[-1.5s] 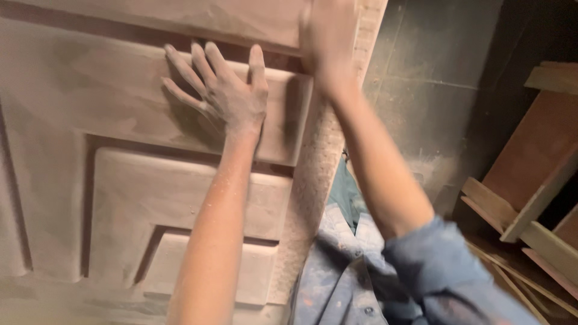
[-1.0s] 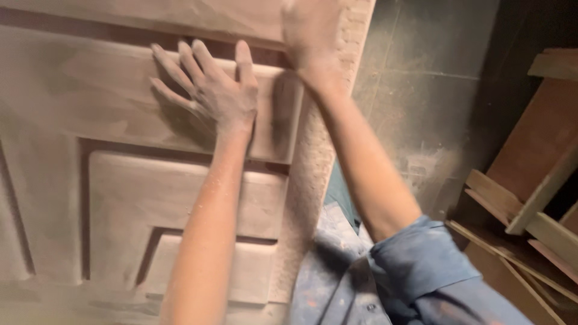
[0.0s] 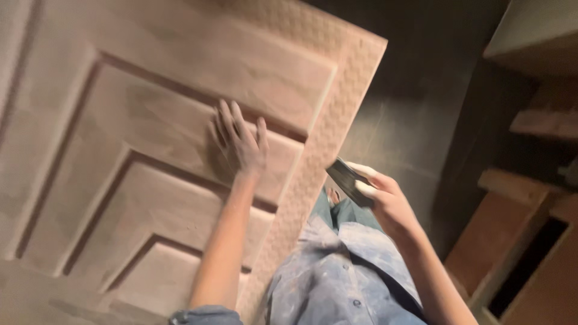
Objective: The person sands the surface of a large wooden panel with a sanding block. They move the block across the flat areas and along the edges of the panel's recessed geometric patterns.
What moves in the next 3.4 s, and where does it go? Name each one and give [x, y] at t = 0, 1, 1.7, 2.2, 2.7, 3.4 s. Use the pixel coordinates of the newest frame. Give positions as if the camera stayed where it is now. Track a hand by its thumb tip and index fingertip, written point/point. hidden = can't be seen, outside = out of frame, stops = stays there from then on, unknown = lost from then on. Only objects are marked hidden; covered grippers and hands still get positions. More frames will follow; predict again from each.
blue-gray sanding block: [349, 183] [320, 58] [210, 12] outside hidden hidden
left hand: [267, 125]/[240, 107] [251, 58]/[233, 49] [147, 21]/[120, 34] stops
right hand: [356, 185]/[344, 166] [345, 61]/[334, 54] [229, 11]/[232, 17] outside outside unknown

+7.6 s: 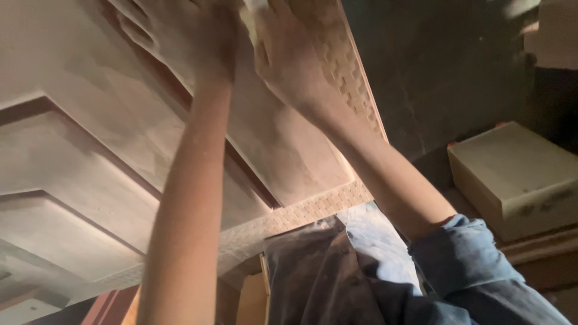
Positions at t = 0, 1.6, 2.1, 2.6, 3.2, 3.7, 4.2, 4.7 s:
right hand: [268, 45]/[263, 29] outside outside outside outside [345, 94]/[377, 61] [347, 90]/[382, 53] [343, 85]/[376, 53]

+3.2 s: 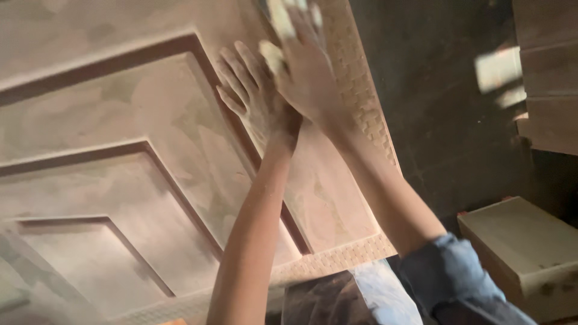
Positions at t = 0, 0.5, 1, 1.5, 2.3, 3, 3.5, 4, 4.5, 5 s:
blue-gray sanding block: [289, 15] [283, 14] [280, 0] [269, 6] [312, 79] [349, 163] [341, 130] [307, 86] [345, 154] [360, 196]
left hand: [281, 72]/[239, 49] [296, 73]/[302, 35] [269, 35]/outside [277, 72]/[293, 31] [307, 122]/[335, 99] [349, 190]/[357, 179] [340, 151]/[349, 149] [310, 118]/[326, 112] [333, 170]/[351, 175] [361, 222]/[364, 213]
right hand: [272, 51]/[282, 10] [379, 159]/[405, 137] [380, 157]/[409, 132] [377, 152]/[404, 132] [384, 152]/[414, 137] [426, 204]/[442, 196] [424, 204]/[435, 197] [423, 203]/[430, 197] [424, 208]/[432, 198] [425, 209]/[436, 198]

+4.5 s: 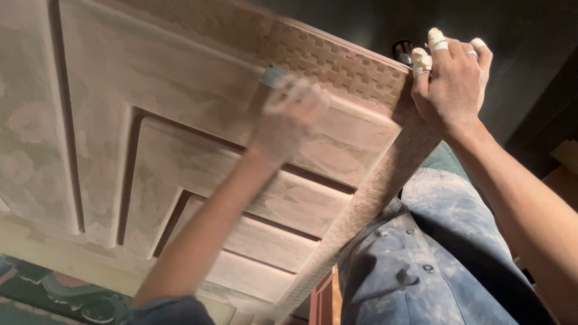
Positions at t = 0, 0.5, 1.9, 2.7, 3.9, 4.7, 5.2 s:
blue-gray sanding block: [291, 86] [339, 109] [338, 112] [356, 113] [301, 89] [291, 92] [206, 54]
left hand: [294, 108]/[314, 99] [360, 133]/[358, 121] [379, 148]/[376, 112] [400, 157]/[405, 121] [337, 123]/[326, 90] [327, 135]/[331, 102] [218, 88]/[208, 47]
right hand: [428, 60]/[436, 40] [430, 60]/[437, 36] [425, 55]/[435, 43] [424, 58]/[427, 54] [423, 59]/[425, 61] [429, 63]/[428, 52] [436, 63]/[441, 49]

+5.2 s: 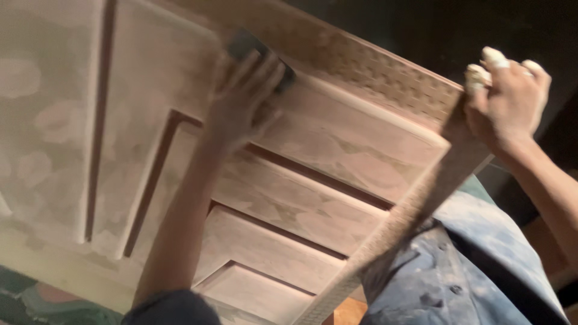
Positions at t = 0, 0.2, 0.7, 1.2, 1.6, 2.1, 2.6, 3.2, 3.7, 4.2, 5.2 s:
blue-gray sanding block: [261, 60] [122, 11] [174, 25] [258, 61] [287, 73] [232, 42] [167, 16] [376, 107] [371, 101] [497, 191] [469, 147]
left hand: [266, 94]/[265, 53] [167, 44]/[147, 5] [221, 66]/[209, 32] [291, 88]/[295, 65] [304, 93]/[314, 81] [246, 65]/[265, 54] [182, 49]/[199, 31] [386, 112]/[390, 103] [390, 124]/[404, 110] [501, 220]/[531, 206] [444, 154]/[442, 135]
right hand: [487, 81]/[492, 68] [496, 85]/[498, 70] [495, 84]/[498, 72] [485, 77]/[495, 65] [480, 74]/[495, 57] [482, 76]/[495, 59] [478, 76]/[491, 61] [481, 72]/[499, 51] [483, 72]/[505, 50] [508, 75]/[512, 54] [469, 162]/[493, 129]

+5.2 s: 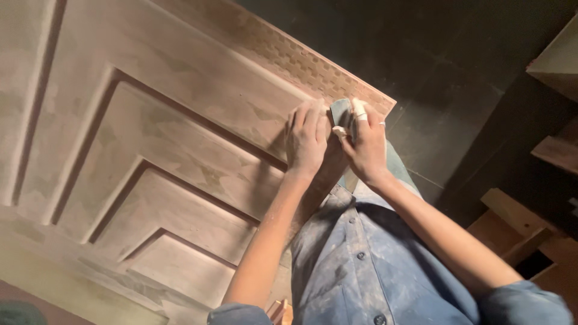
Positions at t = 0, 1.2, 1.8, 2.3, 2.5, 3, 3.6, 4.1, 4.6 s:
blue-gray sanding block: [343, 115] [375, 138] [332, 113] [316, 101] [330, 111] [361, 121] [160, 24] [251, 78] [353, 131]
left hand: [323, 117]/[322, 102] [313, 121]/[323, 108] [285, 87]/[286, 76] [281, 83]/[281, 69] [280, 83]/[280, 70] [249, 78]/[237, 61] [193, 94]/[170, 84] [192, 88]/[168, 78] [307, 106]/[299, 80]
right hand: [345, 129]/[357, 100] [376, 142]/[371, 136] [344, 133]/[337, 114] [329, 129]/[326, 101] [331, 127]/[327, 102] [367, 141]/[362, 122] [169, 61]/[161, 23] [231, 91]/[229, 52] [374, 144]/[353, 118]

